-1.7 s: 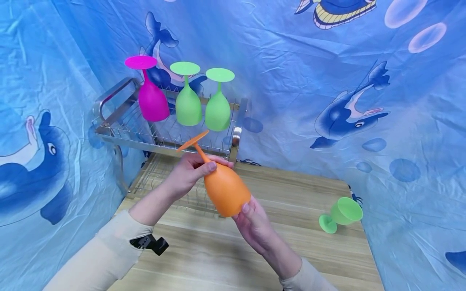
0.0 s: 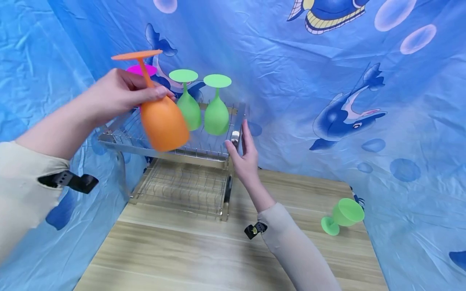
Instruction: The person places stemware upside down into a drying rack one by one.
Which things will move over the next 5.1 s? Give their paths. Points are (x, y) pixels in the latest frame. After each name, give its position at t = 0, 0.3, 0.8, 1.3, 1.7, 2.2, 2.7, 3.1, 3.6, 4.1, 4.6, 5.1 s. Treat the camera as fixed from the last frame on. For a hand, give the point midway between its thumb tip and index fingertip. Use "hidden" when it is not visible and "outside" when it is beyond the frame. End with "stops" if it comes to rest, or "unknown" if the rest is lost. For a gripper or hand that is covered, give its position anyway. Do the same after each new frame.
orange plastic goblet: (160, 113) (143, 96) (133, 99) (128, 102) (126, 103) (129, 111) (135, 117) stops
left hand: (163, 86) (142, 77) (126, 83) (122, 89) (120, 90) (125, 99) (130, 103) (128, 106) (122, 102) (114, 118) (145, 134) (175, 161)
right hand: (232, 130) (231, 128) (231, 128) (230, 129) (230, 130) (230, 131) (230, 131) (229, 131) (230, 130) (229, 130) (232, 131) (265, 150)

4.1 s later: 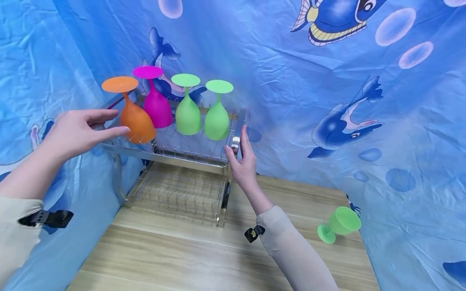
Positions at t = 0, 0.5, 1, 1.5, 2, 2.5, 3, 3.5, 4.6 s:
green plastic goblet: (340, 223) (340, 223) (340, 223) (340, 223) (340, 223) (340, 223) (340, 223) (341, 216) (336, 206)
left hand: (115, 120) (147, 137) (176, 165) (196, 200) (215, 220) (220, 220) (219, 219) (217, 219) (222, 218)
right hand: (231, 136) (233, 136) (266, 157) (303, 176) (341, 198) (362, 216) (355, 221) (349, 218) (342, 209)

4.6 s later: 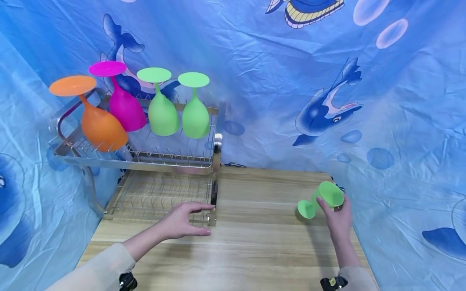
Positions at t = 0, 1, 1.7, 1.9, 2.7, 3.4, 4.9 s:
green plastic goblet: (323, 198) (278, 195) (259, 200) (255, 202) (248, 201) (235, 204) (231, 209)
left hand: (208, 221) (229, 213) (234, 214) (235, 214) (231, 214) (216, 213) (195, 202)
right hand: (328, 196) (286, 191) (270, 194) (266, 196) (261, 194) (258, 197) (251, 206)

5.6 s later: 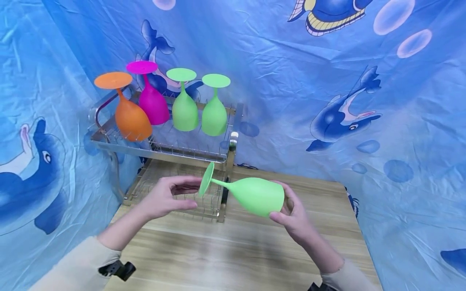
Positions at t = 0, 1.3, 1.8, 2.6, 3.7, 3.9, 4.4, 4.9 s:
green plastic goblet: (249, 194) (231, 194) (228, 196) (210, 194) (166, 99) (166, 100) (169, 110) (170, 119)
left hand: (195, 193) (224, 178) (225, 177) (211, 174) (167, 86) (170, 84) (172, 91) (172, 99)
right hand: (264, 199) (239, 205) (235, 206) (255, 176) (229, 134) stops

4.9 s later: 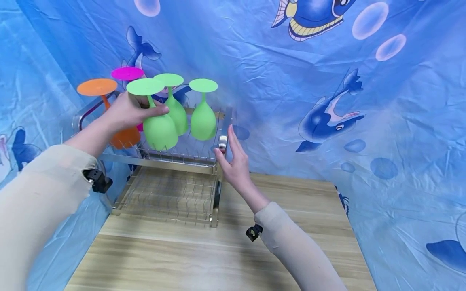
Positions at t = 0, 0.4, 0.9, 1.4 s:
green plastic goblet: (158, 124) (161, 129) stops
left hand: (160, 104) (163, 109) (159, 114) (145, 122)

